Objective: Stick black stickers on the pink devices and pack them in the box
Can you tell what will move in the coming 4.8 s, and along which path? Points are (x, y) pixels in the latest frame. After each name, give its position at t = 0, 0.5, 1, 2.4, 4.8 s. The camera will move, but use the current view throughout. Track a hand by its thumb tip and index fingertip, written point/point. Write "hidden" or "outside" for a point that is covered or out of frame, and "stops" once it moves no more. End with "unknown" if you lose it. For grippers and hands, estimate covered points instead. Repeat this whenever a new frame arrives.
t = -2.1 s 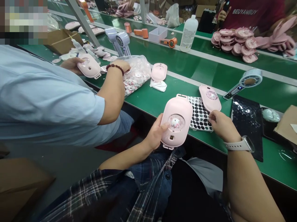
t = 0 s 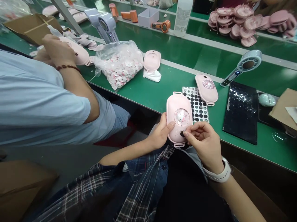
pink device: (180, 119) (179, 118) (179, 118) (192, 132) (232, 197)
black round sticker: (182, 133) (181, 134) (181, 133) (184, 147) (227, 193)
left hand: (173, 121)/(172, 114) (175, 122)/(173, 115) (175, 122)/(172, 114) (190, 132)/(185, 126) (204, 147)/(196, 145)
right hand: (184, 132)/(191, 131) (183, 131)/(187, 132) (183, 130)/(191, 123) (197, 131)/(194, 124) (235, 195)/(234, 196)

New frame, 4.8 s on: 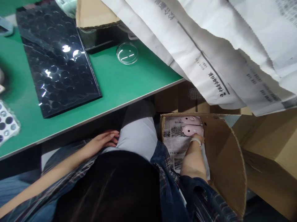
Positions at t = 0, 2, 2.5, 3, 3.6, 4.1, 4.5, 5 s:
left hand: (116, 134)/(118, 133) outside unknown
right hand: (193, 127)/(194, 127) (75, 150)/(92, 141) (12, 123)/(7, 124) (17, 124)/(3, 127) outside/(5, 149) unknown

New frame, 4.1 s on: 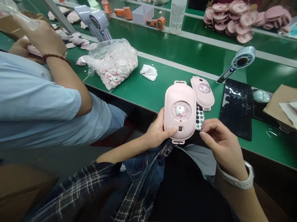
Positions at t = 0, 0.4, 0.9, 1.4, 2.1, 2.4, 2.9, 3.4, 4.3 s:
pink device: (180, 112) (184, 115) (184, 115) (184, 114) (186, 116) (191, 118) (199, 128) (198, 130) (192, 130)
black round sticker: (201, 130) (188, 133) (187, 132) (188, 133) (187, 134) (189, 139) (194, 148) (193, 149) (185, 148)
left hand: (179, 130)/(173, 107) (182, 134)/(175, 109) (183, 135)/(175, 109) (184, 136)/(176, 109) (184, 138)/(177, 111) (185, 141)/(182, 113) (189, 149)/(190, 119) (189, 150)/(191, 121) (189, 135)/(183, 124)
right hand: (201, 130)/(203, 133) (192, 133)/(192, 136) (191, 132)/(192, 137) (191, 132)/(191, 137) (187, 133)/(199, 119) (189, 136)/(192, 122) (205, 134)/(203, 123) (205, 131)/(202, 123) (196, 132)/(196, 124)

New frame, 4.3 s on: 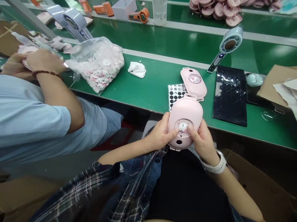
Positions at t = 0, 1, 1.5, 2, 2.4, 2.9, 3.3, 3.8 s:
right hand: (188, 124)/(188, 116) (186, 125)/(187, 117) (193, 123)/(187, 116) (192, 125)/(188, 116) (192, 124)/(188, 116) (194, 125)/(188, 115) (187, 129)/(188, 117) (187, 128)/(188, 116)

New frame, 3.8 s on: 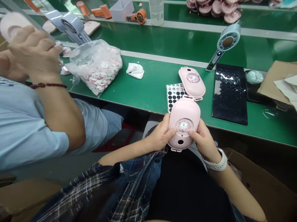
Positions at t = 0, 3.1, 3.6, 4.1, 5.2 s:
pink device: hidden (156, 86) (151, 84) (141, 87) (165, 106)
left hand: (179, 127)/(177, 119) (197, 142)/(197, 140) (150, 78)/(147, 74) (144, 92)/(137, 83) (154, 113)/(156, 97)

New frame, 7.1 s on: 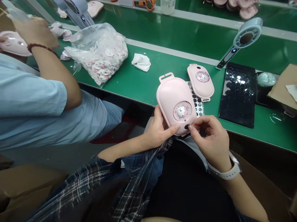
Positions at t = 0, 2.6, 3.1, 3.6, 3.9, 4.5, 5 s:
pink device: (201, 81) (201, 81) (201, 81) (201, 81) (201, 81) (199, 79) (207, 74)
sheet of black round stickers: (197, 104) (197, 104) (197, 104) (197, 104) (197, 104) (189, 102) (190, 99)
black round sticker: (187, 126) (222, 201) hidden hidden hidden hidden hidden
right hand: (191, 126)/(195, 127) (229, 195)/(225, 195) unknown

